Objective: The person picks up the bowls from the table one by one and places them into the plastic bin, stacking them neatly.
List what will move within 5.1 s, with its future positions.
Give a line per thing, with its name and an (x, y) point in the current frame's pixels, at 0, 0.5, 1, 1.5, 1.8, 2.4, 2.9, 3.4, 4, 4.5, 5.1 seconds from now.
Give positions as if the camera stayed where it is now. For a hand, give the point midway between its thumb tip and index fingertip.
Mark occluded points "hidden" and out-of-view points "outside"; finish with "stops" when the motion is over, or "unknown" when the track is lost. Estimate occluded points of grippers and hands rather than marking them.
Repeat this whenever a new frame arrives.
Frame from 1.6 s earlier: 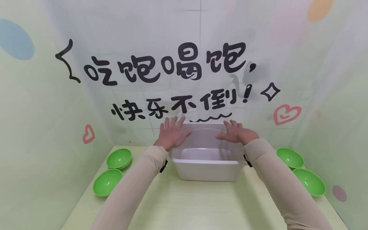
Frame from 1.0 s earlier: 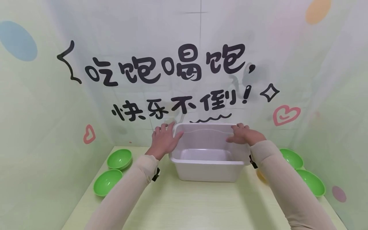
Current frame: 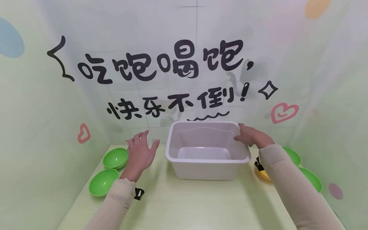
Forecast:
green plastic bowl: (103, 183) (103, 183) (103, 183) (103, 183) (103, 183) (103, 183) (107, 180) (107, 179) (107, 179) (105, 178) (107, 167)
left hand: (148, 135) (135, 143) (122, 151) (110, 159) (106, 163) (105, 171) (106, 175) (106, 176) (105, 178) (102, 175) (106, 164)

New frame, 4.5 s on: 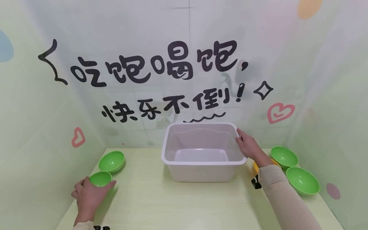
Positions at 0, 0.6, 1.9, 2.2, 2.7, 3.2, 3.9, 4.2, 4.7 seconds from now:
green plastic bowl: (98, 182) (100, 171) (123, 143) (129, 138) (141, 131) (152, 126) (164, 119) (171, 118) (179, 116)
left hand: (97, 179) (101, 168) (121, 139) (127, 133) (140, 128) (151, 123) (162, 117) (170, 116) (177, 115)

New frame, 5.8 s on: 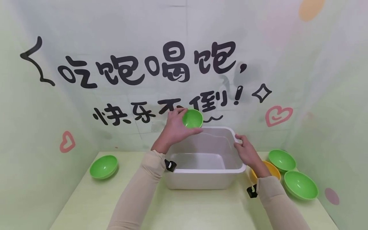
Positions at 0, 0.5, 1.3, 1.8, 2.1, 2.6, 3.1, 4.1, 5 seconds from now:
green plastic bowl: (192, 119) (195, 120) (202, 127) (204, 131) (204, 134) (204, 137) (203, 141) (201, 151) (199, 157)
left hand: (190, 119) (192, 119) (200, 127) (202, 131) (202, 134) (202, 138) (202, 141) (197, 154) (194, 159)

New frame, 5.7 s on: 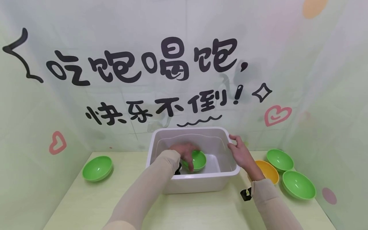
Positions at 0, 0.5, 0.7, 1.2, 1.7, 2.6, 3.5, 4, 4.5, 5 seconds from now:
left hand: (191, 161) (191, 160) (191, 160) (192, 156) (194, 150) (193, 131) (173, 116) (155, 116) (130, 122) (112, 135)

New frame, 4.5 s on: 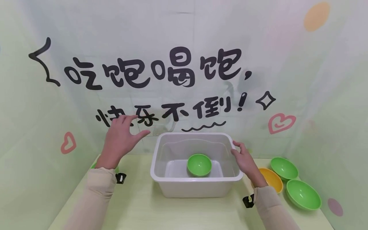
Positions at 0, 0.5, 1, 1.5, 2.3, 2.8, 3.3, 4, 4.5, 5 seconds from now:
green plastic bowl: (103, 170) (103, 170) (103, 170) (103, 170) (103, 170) (107, 169) (108, 170) (107, 168) (110, 160) (117, 152)
left hand: (138, 124) (120, 136) (114, 149) (113, 157) (107, 160) (107, 163) (109, 164) (108, 162) (110, 155) (118, 147)

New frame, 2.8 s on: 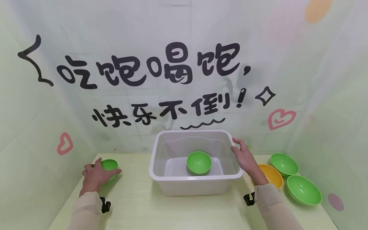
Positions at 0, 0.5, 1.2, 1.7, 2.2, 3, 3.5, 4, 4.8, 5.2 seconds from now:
green plastic bowl: (105, 170) (106, 170) (105, 168) (107, 161) (114, 153) (124, 144) (133, 137) (146, 127) (168, 120) (180, 121)
left hand: (105, 163) (108, 164) (107, 162) (108, 155) (116, 147) (126, 138) (134, 132) (148, 122) (170, 116) (181, 118)

